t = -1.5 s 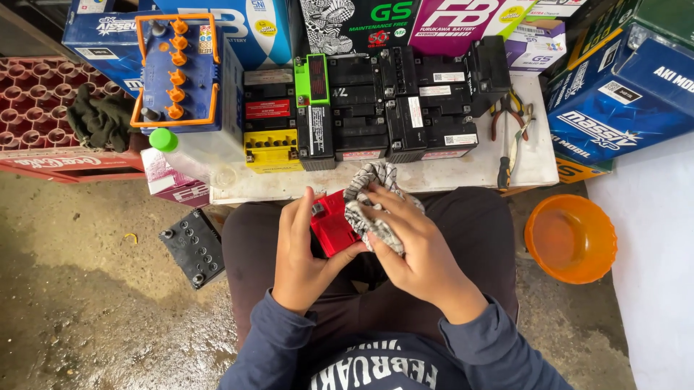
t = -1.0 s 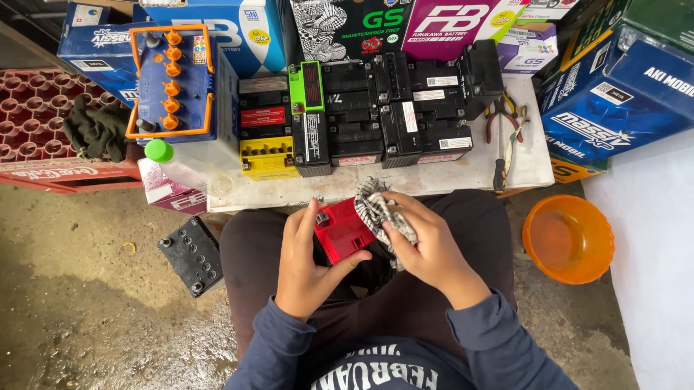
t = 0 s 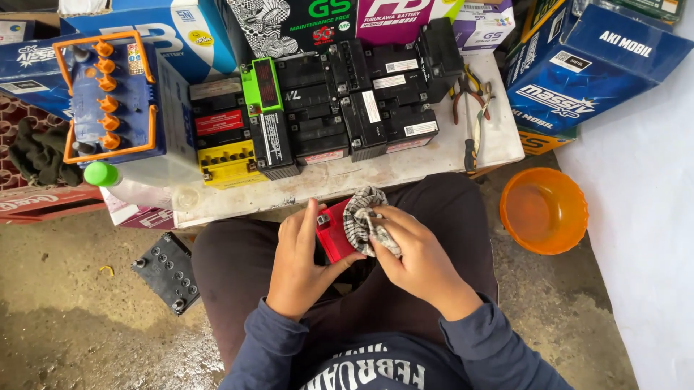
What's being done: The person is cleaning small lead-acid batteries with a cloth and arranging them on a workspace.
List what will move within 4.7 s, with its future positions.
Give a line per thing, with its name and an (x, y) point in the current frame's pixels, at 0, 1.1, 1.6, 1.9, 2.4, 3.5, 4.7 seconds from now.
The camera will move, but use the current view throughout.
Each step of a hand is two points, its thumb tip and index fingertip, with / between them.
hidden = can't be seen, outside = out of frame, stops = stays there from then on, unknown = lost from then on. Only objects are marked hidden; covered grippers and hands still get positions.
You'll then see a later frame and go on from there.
small red-topped battery: (337, 230) (329, 219) (295, 197) (304, 204) (289, 204) (351, 93) (365, 103)
black and white checkered cloth: (367, 220) (378, 234) (418, 185) (425, 103) (304, 79) (470, 106) (409, 185)
left hand: (357, 253)/(309, 199) (336, 234)/(264, 188) (307, 212)/(232, 175) (310, 224)/(246, 181) (297, 226)/(235, 185) (363, 113)/(312, 69) (355, 127)/(307, 73)
right hand: (371, 238)/(367, 221) (388, 222)/(374, 233) (449, 159)/(443, 148) (463, 75)/(476, 65) (301, 83)/(315, 62) (472, 101)/(537, 92) (414, 202)/(454, 158)

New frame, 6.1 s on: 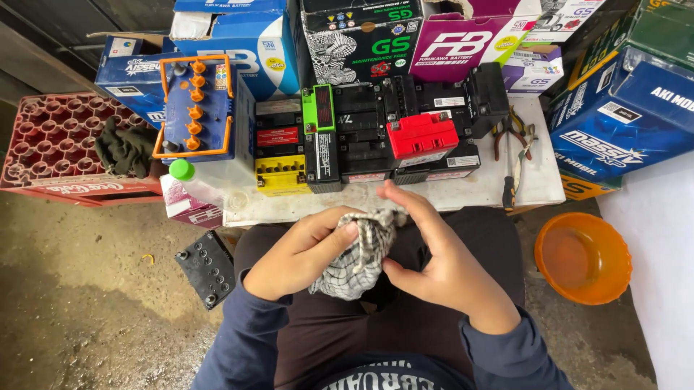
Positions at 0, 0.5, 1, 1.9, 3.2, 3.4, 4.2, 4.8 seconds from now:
black and white checkered cloth: (356, 255) (368, 249) (375, 233) (330, 251) (359, 238) (388, 239) (372, 224) (364, 241)
left hand: (350, 224)/(377, 226) (365, 256)/(373, 216) (295, 246)/(295, 232) (294, 239)/(285, 199) (307, 241)/(283, 192) (330, 255)/(316, 208) (312, 226)/(310, 214) (317, 218)/(315, 213)
right hand: (382, 265)/(383, 188) (397, 240)/(379, 205) (451, 227)/(443, 208) (369, 287)/(360, 277) (417, 256)/(450, 187) (436, 240)/(478, 167) (445, 238)/(438, 226) (424, 237)/(423, 226)

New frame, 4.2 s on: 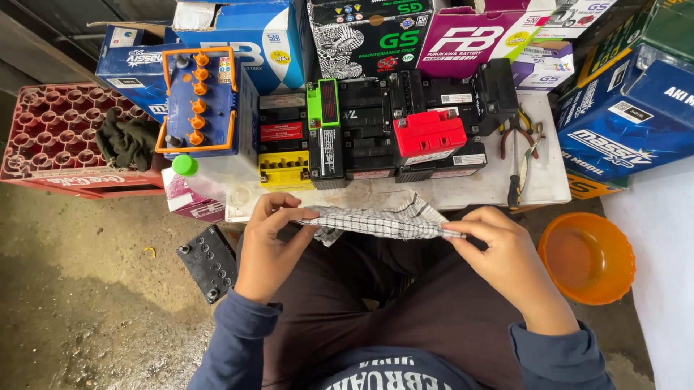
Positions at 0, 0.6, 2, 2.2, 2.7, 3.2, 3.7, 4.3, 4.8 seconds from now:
small red-topped battery: (429, 136) (429, 136) (429, 136) (429, 136) (429, 136) (431, 166) (411, 240) (396, 233) (386, 233)
black and white checkered cloth: (377, 222) (369, 239) (459, 144) (470, 178) (474, 201) (453, 198) (429, 221) (427, 229) (416, 243)
left hand: (317, 223)/(314, 212) (322, 215)/(319, 210) (447, 162)/(459, 127) (501, 228)/(526, 212) (421, 173)/(386, 103) (432, 197)/(396, 165) (414, 237)/(401, 186) (382, 227)/(371, 187) (372, 220)/(367, 181)
right hand: (452, 237)/(444, 226) (430, 235)/(428, 225) (487, 176)/(521, 153) (442, 210)/(463, 187) (441, 208)/(461, 184) (445, 259)/(458, 237) (435, 283)/(440, 253) (406, 252)/(399, 203) (403, 291)/(386, 225)

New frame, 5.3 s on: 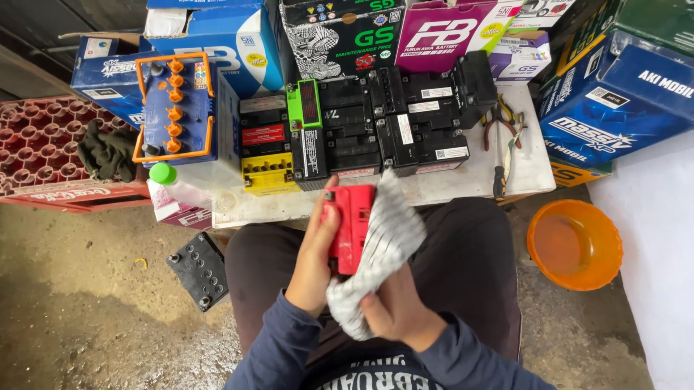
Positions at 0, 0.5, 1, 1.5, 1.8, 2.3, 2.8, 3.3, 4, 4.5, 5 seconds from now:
small red-topped battery: (354, 227) (353, 214) (364, 212) (370, 217) (377, 196) (395, 173) (423, 125) (425, 110) (413, 127) stops
black and white checkered cloth: (380, 249) (377, 241) (397, 233) (394, 237) (387, 257) (405, 239) (428, 239) (434, 237) (442, 221) (399, 232) (371, 239)
left hand: (337, 207)/(337, 172) (328, 207)/(338, 172) (387, 221)/(340, 172) (370, 221)/(347, 179) (372, 192)/(348, 164) (406, 170)/(369, 145) (445, 129)/(396, 100) (440, 126)/(409, 86) (414, 238)/(411, 228) (370, 257)/(372, 253) (326, 228)/(319, 220)
right hand: (377, 262)/(367, 203) (393, 231)/(398, 191) (404, 229)/(411, 195) (403, 231)/(391, 207) (407, 232)/(391, 211) (439, 231)/(429, 216) (459, 233)/(450, 230) (463, 231)/(451, 226) (445, 253)/(444, 224) (417, 244)/(475, 189) (430, 225)/(427, 210)

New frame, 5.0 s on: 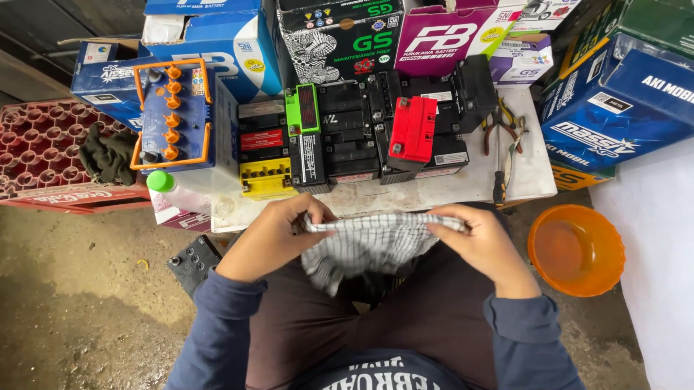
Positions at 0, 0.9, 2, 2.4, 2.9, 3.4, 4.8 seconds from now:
black and white checkered cloth: (371, 245) (414, 238) (350, 240) (349, 240) (352, 235) (349, 249) (323, 182)
left hand: (325, 234)/(318, 226) (319, 243)/(313, 237) (316, 230)/(295, 192) (304, 262)/(288, 197) (279, 250)/(293, 228) (273, 223)/(286, 208) (294, 167)/(298, 160)
right hand: (430, 230)/(427, 214) (497, 212)/(479, 206) (392, 238)/(407, 197) (416, 238)/(417, 200) (422, 242)/(416, 236) (418, 216)/(416, 212) (365, 194)/(369, 169)

